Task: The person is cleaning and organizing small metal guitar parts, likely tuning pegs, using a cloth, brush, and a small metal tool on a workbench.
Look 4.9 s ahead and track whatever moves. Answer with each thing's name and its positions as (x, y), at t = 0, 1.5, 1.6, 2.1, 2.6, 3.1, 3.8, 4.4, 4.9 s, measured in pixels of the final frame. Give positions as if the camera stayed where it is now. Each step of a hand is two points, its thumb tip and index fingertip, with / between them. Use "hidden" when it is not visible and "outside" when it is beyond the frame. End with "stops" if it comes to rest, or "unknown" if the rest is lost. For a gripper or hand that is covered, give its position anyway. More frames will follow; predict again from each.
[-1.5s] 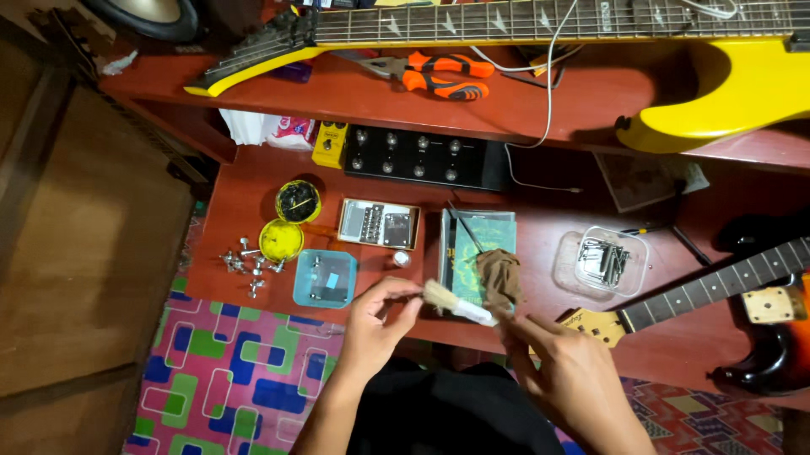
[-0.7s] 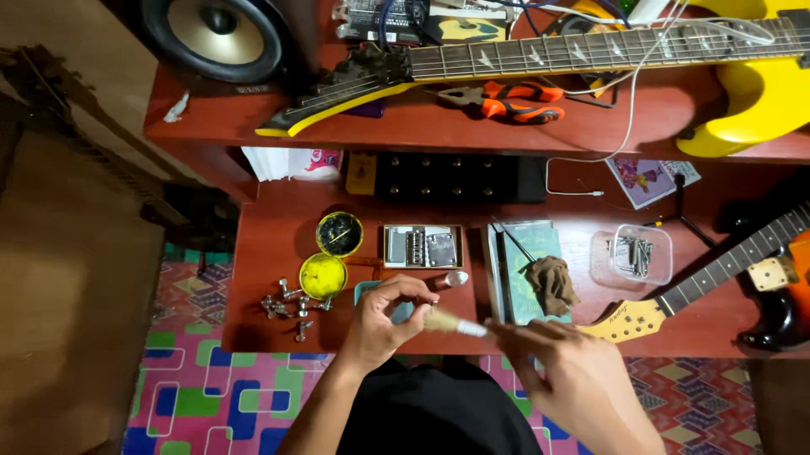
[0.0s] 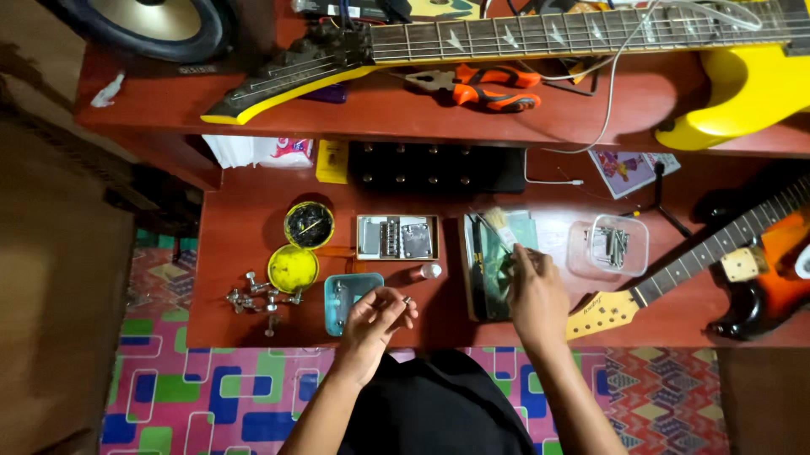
brown cloth: (511, 269) (511, 269) (511, 269) (511, 269) (511, 269) (544, 278) (511, 328) (472, 354) (468, 346)
small clear spray bottle: (427, 272) (435, 310) (433, 311) (469, 272) (423, 282) stops
small chrome guitar part: (406, 301) (413, 298) (413, 298) (412, 297) (417, 304) (458, 306) hidden hidden hidden
left hand: (402, 305)/(400, 302) (416, 310)/(411, 307) (415, 308)/(409, 306) (415, 301)/(411, 297) (413, 311)/(409, 306) (455, 311)/(453, 305) (503, 332)/(503, 325) (471, 353)/(461, 350) (468, 356)/(469, 342)
right hand: (518, 276)/(521, 243) (438, 333)/(427, 296) (433, 332)/(427, 294) (459, 285)/(472, 250) (438, 297)/(450, 267) (560, 274)/(568, 280) (529, 353)/(518, 334) (486, 364)/(475, 355) (482, 364)/(474, 352)

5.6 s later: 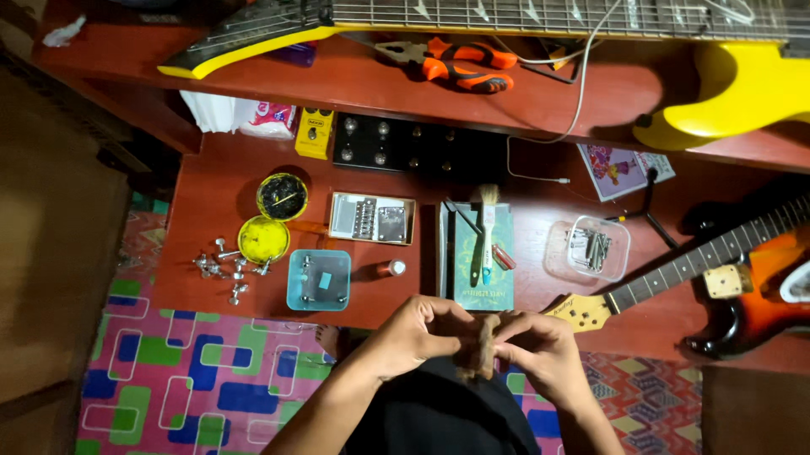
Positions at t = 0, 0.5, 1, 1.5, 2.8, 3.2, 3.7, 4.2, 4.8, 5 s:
brown cloth: (482, 344) (441, 334) (352, 320) (359, 325) (406, 308) (398, 311) (427, 286) (423, 263) stops
blue square plastic tub: (319, 279) (319, 279) (319, 279) (319, 279) (319, 279) (330, 273) (325, 274) (326, 272) (340, 271) (342, 271)
left hand: (469, 346)/(483, 330) (431, 343)/(440, 327) (339, 332)/(347, 321) (343, 319)/(353, 309) (341, 274)/(347, 270) (334, 279)/(347, 270) (318, 312)/(334, 301) (294, 308)/(291, 308) (284, 305)/(289, 306) (282, 305)/(287, 305)
right hand: (490, 349)/(493, 345) (453, 332)/(451, 332) (357, 333)/(351, 330) (364, 323)/(359, 311) (418, 302)/(418, 293) (409, 309)/(408, 298) (425, 290)/(428, 289) (352, 281)/(349, 290) (358, 273)/(358, 275) (354, 278)/(349, 274)

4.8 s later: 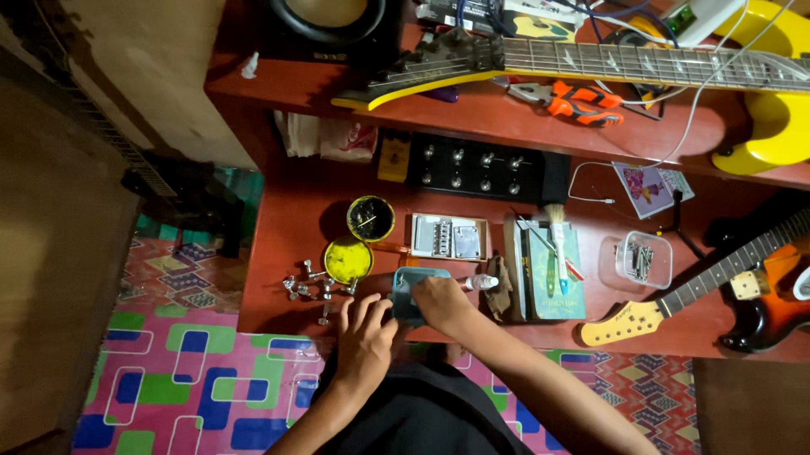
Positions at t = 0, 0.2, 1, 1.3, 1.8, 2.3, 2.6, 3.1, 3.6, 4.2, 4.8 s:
white-handled paintbrush: (559, 248) (559, 248) (559, 248) (559, 248) (559, 248) (559, 248) (560, 257) (594, 299) (596, 323) (625, 272) (545, 277)
small chrome guitar part: hidden hidden hidden hidden (543, 312) (575, 321) (562, 323) (551, 312) (534, 304) (541, 281) (543, 286)
left hand: (391, 327)/(393, 328) (391, 327)/(393, 328) (395, 330)/(387, 332) (425, 327)/(413, 302) (535, 318)/(541, 306) (569, 322)/(572, 318) (553, 324)/(554, 320) (547, 318)/(546, 308) (530, 302)/(532, 293) (537, 283)/(540, 282) (541, 285)/(547, 283)
right hand: (431, 295)/(429, 297) (428, 300)/(421, 296) (430, 317)/(414, 307) (455, 303)/(444, 292) (549, 319)/(577, 324) (588, 285)/(597, 279) (582, 291)/(582, 283) (643, 327)/(619, 317) (651, 358)/(640, 332) (653, 320)/(639, 304) (548, 294)/(543, 293)

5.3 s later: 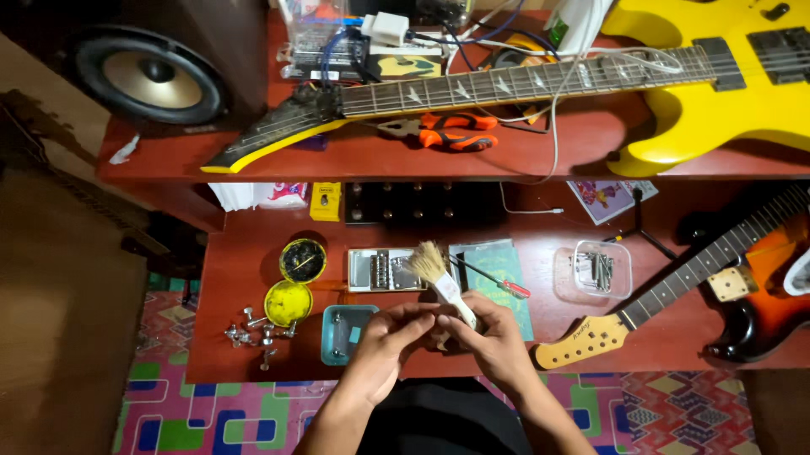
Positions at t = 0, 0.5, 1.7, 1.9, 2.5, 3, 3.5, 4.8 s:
white-handled paintbrush: (451, 293) (452, 319) (406, 345) (437, 321) (451, 339) (510, 338) (517, 372) (492, 257)
small chrome guitar part: (437, 317) (410, 314) (400, 333) (398, 336) (416, 309) (478, 302) (486, 322) (390, 339)
left hand: (432, 321)/(439, 310) (404, 308)/(408, 299) (381, 348)/(382, 335) (393, 350)/(397, 331) (420, 316)/(422, 310) (474, 304)/(474, 297) (483, 331)/(483, 325) (384, 346)/(385, 341)
right hand: (444, 320)/(441, 325) (478, 338)/(467, 310) (399, 356)/(400, 351) (402, 338)/(401, 344) (461, 373)/(456, 333) (544, 359)/(535, 352) (546, 368)/(532, 367) (410, 322)/(423, 289)

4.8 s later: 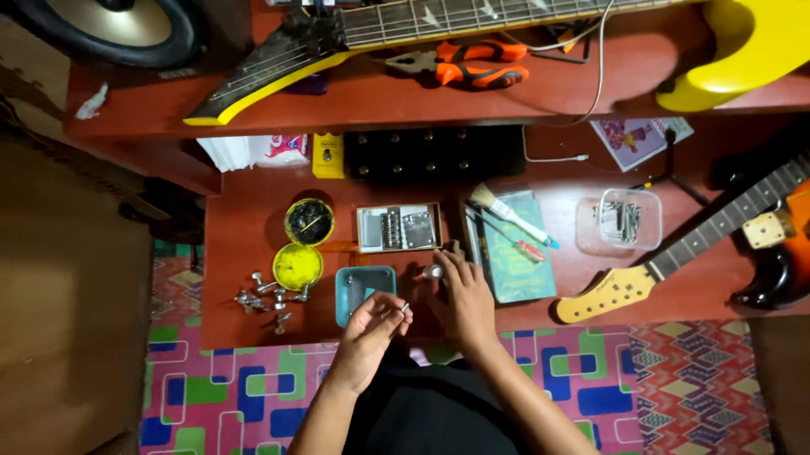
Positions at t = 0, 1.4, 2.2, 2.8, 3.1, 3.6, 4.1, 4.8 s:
brown cloth: (454, 252) (454, 252) (454, 252) (462, 268) (483, 290) (565, 324) (601, 330) (569, 333)
small clear spray bottle: (432, 273) (447, 333) (423, 269) (411, 267) stops
small chrome guitar part: (405, 307) (426, 311) (392, 324) (410, 318) (468, 325) hidden hidden hidden
left hand: (400, 315)/(400, 309) (417, 320)/(419, 318) (387, 335)/(384, 327) (408, 327)/(405, 321) (470, 327)/(472, 323) (569, 330)/(564, 325) (603, 318)/(602, 303) (566, 321)/(554, 310)
right hand: (424, 287)/(437, 252) (425, 347)/(436, 303) (411, 274)/(417, 259) (467, 267)/(472, 259) (502, 330)/(507, 305) (558, 335)/(557, 317) (600, 316)/(588, 309) (577, 331)/(573, 322)

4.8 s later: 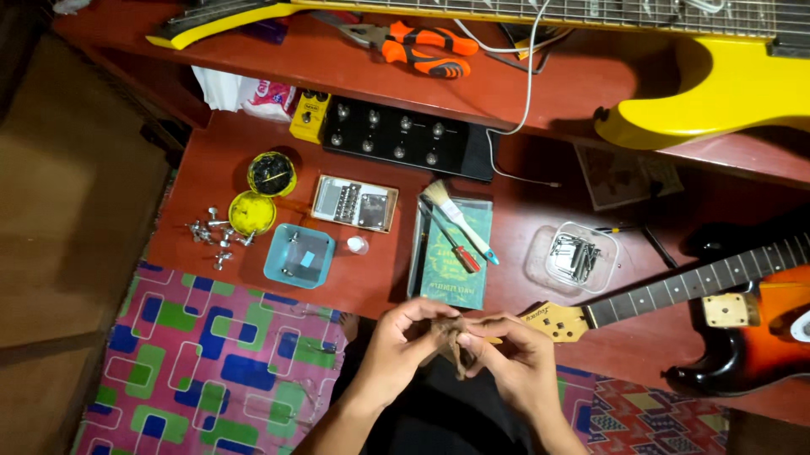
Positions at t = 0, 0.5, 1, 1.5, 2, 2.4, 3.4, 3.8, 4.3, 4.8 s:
brown cloth: (453, 340) (378, 328) (331, 323) (336, 328) (381, 316) (454, 345) (404, 333) (359, 331) (237, 284) (229, 292)
left hand: (454, 328)/(451, 316) (385, 316)/(389, 313) (330, 316)/(333, 310) (341, 320)/(344, 316) (397, 341)/(408, 319) (463, 348)/(466, 333) (414, 335)/(409, 331) (367, 328)/(361, 319) (265, 288)/(267, 276) (252, 294)/(254, 287)
right hand: (463, 341)/(463, 332) (409, 329)/(415, 328) (371, 332)/(382, 334) (361, 340)/(372, 329) (404, 340)/(406, 329) (472, 359)/(472, 347) (422, 342)/(414, 325) (381, 328)/(375, 317) (278, 299)/(281, 292) (269, 298)/(274, 291)

